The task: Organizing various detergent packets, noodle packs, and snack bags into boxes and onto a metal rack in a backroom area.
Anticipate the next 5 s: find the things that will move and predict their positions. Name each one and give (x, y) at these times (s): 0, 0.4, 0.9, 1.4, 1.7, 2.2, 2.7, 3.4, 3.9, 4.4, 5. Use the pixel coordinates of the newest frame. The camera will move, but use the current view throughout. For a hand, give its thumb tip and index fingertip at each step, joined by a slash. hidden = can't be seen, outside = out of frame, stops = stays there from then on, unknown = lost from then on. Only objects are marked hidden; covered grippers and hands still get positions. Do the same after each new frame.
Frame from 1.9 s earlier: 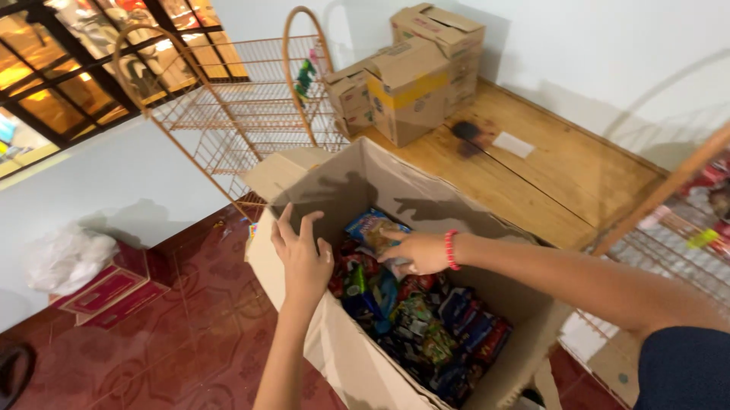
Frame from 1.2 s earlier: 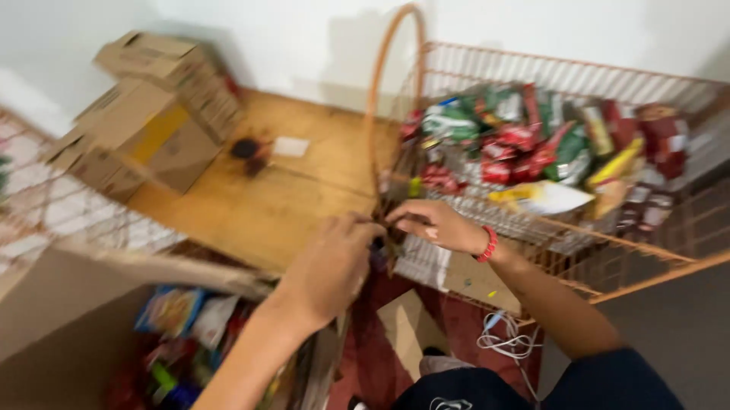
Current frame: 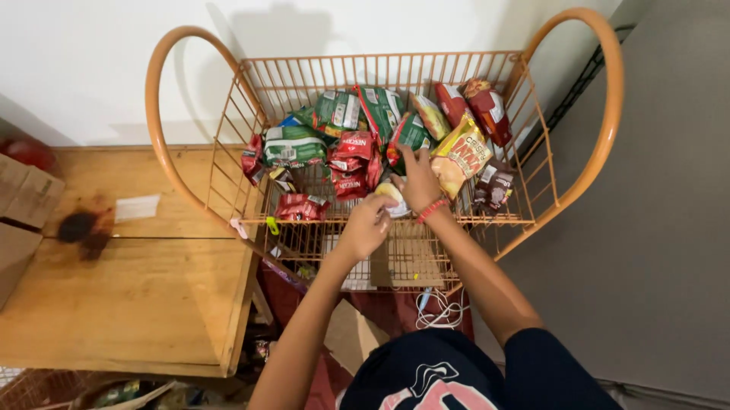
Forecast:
green Xtra Big noodle pack: (408, 137) (442, 127) (405, 152) (369, 213) (368, 222) (371, 203) (327, 255) outside outside outside (55, 326)
green Xtra Big noodle pack: (381, 112) (381, 112) (381, 112) (437, 106) (454, 98) (450, 100) (340, 245) (102, 347) (154, 285) (209, 282) hidden
left hand: (385, 215)/(395, 204) (383, 223)/(394, 212) (391, 175)/(370, 152) (344, 218)/(333, 198) (345, 221)/(305, 188) (360, 205)/(351, 170) (332, 229)/(336, 207) (19, 348)/outside (70, 336)/(17, 340) (77, 347)/(27, 351) (82, 339)/(35, 341)
right hand: (392, 178)/(399, 145) (437, 146)/(436, 133) (464, 149)/(462, 138) (417, 144)/(412, 119) (436, 123)/(444, 114) (472, 116)/(492, 103) (386, 232)/(380, 173) (238, 252)/(215, 179) (199, 261)/(192, 229) (219, 254)/(216, 230) (159, 206)/(158, 236)

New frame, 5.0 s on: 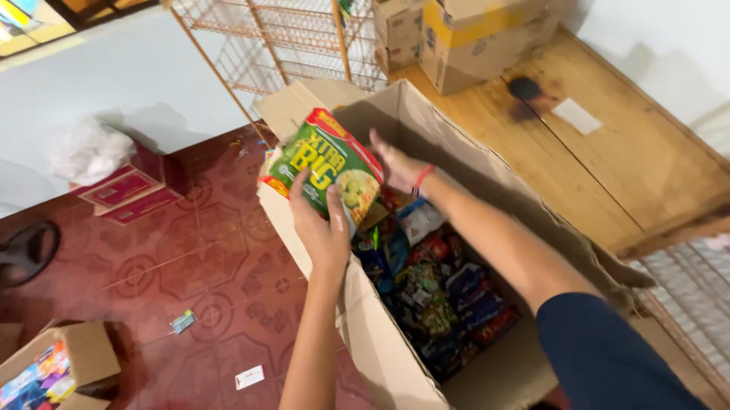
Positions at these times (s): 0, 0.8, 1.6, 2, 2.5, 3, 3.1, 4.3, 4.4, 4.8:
green Xtra Big noodle pack: (325, 169) (362, 201) (365, 198) (385, 221) stops
green Xtra Big noodle pack: hidden hidden hidden hidden hidden hidden hidden (617, 143) (619, 147) (567, 176)
left hand: (330, 189)/(304, 171) (325, 209)/(300, 174) (338, 211)/(330, 184) (344, 217)/(359, 201) (528, 327)/(563, 312) (556, 311)/(594, 298) (540, 307)/(574, 290) (525, 206)/(521, 187) (542, 198)/(517, 167) (556, 179)/(543, 165)
right hand: (374, 133)/(349, 156) (371, 202)/(379, 200) (353, 238)/(343, 216) (400, 227)/(385, 215) (573, 321)/(550, 292) (615, 297)/(604, 282) (612, 288)/(596, 270) (631, 156)/(636, 140) (649, 158)/(649, 143) (623, 150)/(614, 148)

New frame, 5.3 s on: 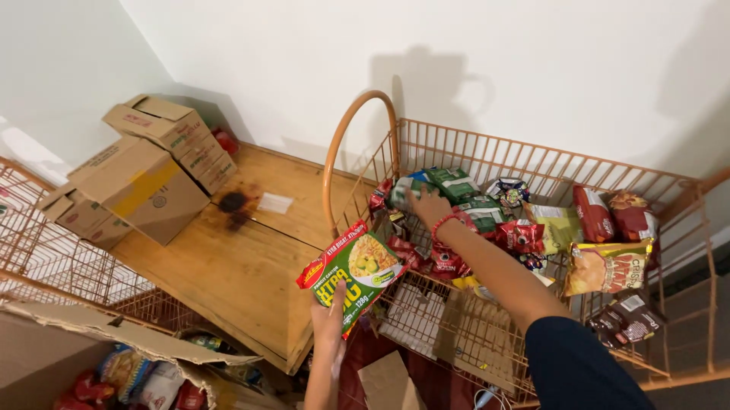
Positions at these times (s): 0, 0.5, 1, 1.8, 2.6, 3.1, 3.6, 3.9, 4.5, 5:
green Xtra Big noodle pack: (352, 273) (352, 273) (357, 381) outside outside outside (147, 345) (144, 346) (115, 364) outside
dark green Pancit Canton pack: (408, 194) (403, 202) (435, 304) outside (189, 279) outside stops
left hand: (340, 282)/(334, 275) (342, 280)/(333, 270) (351, 351)/(336, 316) outside (6, 409)/outside (41, 366)/(19, 357) outside outside outside (63, 399)/(51, 377)
right hand: (426, 212)/(407, 189) (417, 200)/(416, 184) (460, 232)/(442, 207) (149, 326)/(164, 290) (228, 265)/(251, 249) (107, 292)/(131, 284) (170, 310)/(186, 290) (166, 306)/(175, 281) (184, 370)/(157, 357) (189, 378)/(172, 363)

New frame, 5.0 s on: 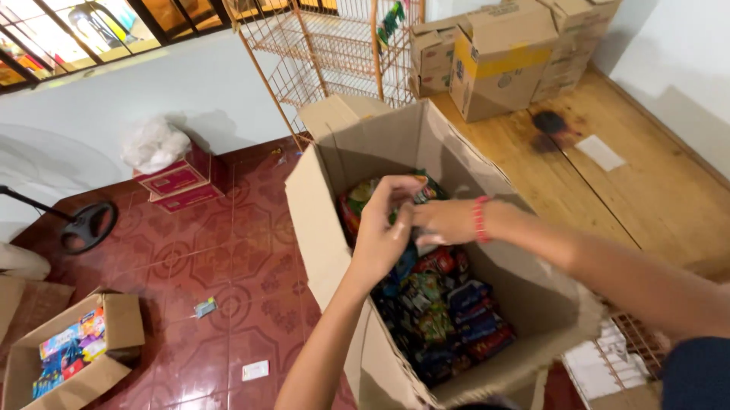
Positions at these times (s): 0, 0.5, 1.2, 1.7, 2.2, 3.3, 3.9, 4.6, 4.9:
dark green Pancit Canton pack: (625, 176) (625, 176) (625, 176) (625, 176) (580, 186) (590, 197) (569, 206) (558, 185) (592, 170)
green Xtra Big noodle pack: (603, 221) (603, 221) (603, 221) (603, 221) (603, 221) (556, 224) (599, 210) (552, 216) (567, 221)
strip of red Nescafe sachets: hidden hidden (574, 249) (561, 235) (668, 220) (668, 220) (668, 220) (668, 220) hidden
left hand: (407, 204)/(414, 184) (515, 258)/(569, 245) (517, 250)/(547, 245) (486, 241)/(497, 237) (477, 242)/(489, 237) (509, 222)/(491, 205) (499, 224)/(472, 198) (507, 215)/(509, 213) (515, 213)/(519, 215)
right hand: (420, 247)/(405, 231) (547, 264)/(533, 239) (577, 260)/(568, 238) (525, 226)/(522, 215) (521, 222)/(531, 209) (570, 261)/(550, 229) (596, 219)/(599, 202) (591, 225)/(577, 215) (562, 230)/(550, 205)

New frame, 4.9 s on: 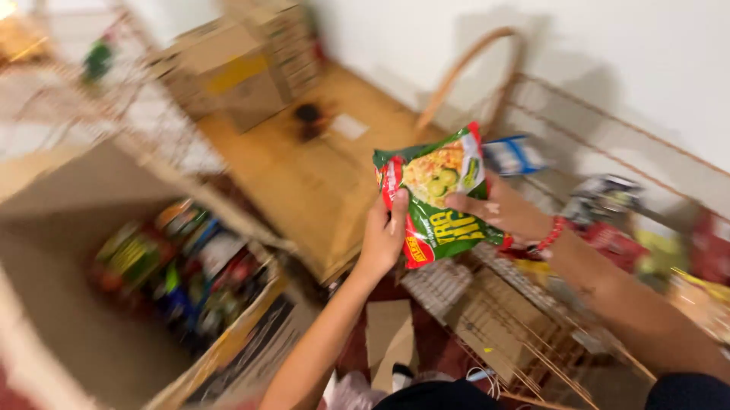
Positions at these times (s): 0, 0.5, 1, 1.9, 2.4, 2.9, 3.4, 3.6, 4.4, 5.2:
dark green Pancit Canton pack: (390, 165) (133, 211) outside outside outside (202, 288) (111, 334) stops
green Xtra Big noodle pack: (439, 196) (292, 194) (237, 155) (258, 178) (181, 198) stops
yellow Crispy Patata snack bag: (701, 302) (701, 302) (701, 302) (701, 302) (701, 302) (701, 302) (701, 302) (701, 302) (701, 302) (512, 230)
left hand: (401, 192)/(411, 190) (207, 215)/(186, 192) (141, 208)/(119, 181) (175, 221)/(155, 199) (169, 239)/(138, 210) (179, 247)/(149, 226) (194, 242)/(186, 226) (199, 251)/(199, 237) (333, 316)/(354, 297) (435, 258)/(448, 255)
right hand: (447, 201)/(436, 175) (318, 175)/(306, 158) (255, 163)/(248, 126) (257, 183)/(254, 176) (273, 222)/(263, 212) (294, 288)/(297, 275) (289, 262)/(286, 249) (270, 272)/(270, 265) (376, 261)/(367, 257) (464, 243)/(490, 212)

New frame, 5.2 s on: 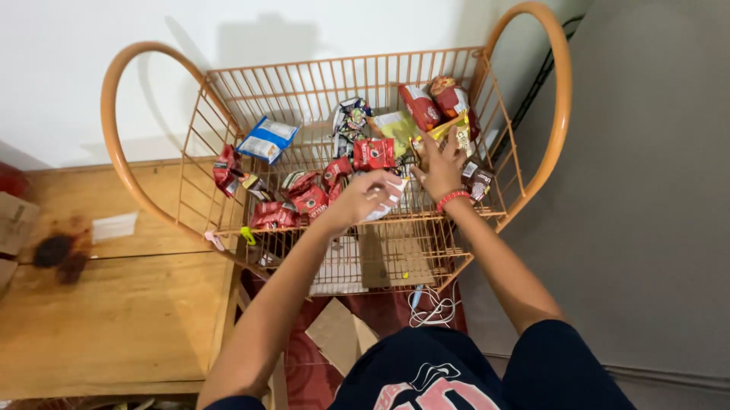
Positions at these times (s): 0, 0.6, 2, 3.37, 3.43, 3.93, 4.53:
yellow Crispy Patata snack bag: (448, 139) (371, 170) (356, 182) (26, 292) outside outside outside
pale yellow Oishi Cracklings bag: (395, 130) (395, 130) (451, 132) (247, 213) (217, 227) (96, 318) (237, 278)
left hand: (390, 194)/(401, 186) (368, 167)/(369, 155) (349, 180)/(334, 163) (182, 232)/(138, 209) (129, 251)/(71, 233) (11, 308)/outside (67, 295)/(25, 285)
right hand: (412, 171)/(423, 131) (391, 200)/(383, 182) (488, 121)/(487, 120) (293, 176)/(288, 136) (266, 186)/(260, 142) (162, 277)/(152, 234) (243, 240)/(246, 236)

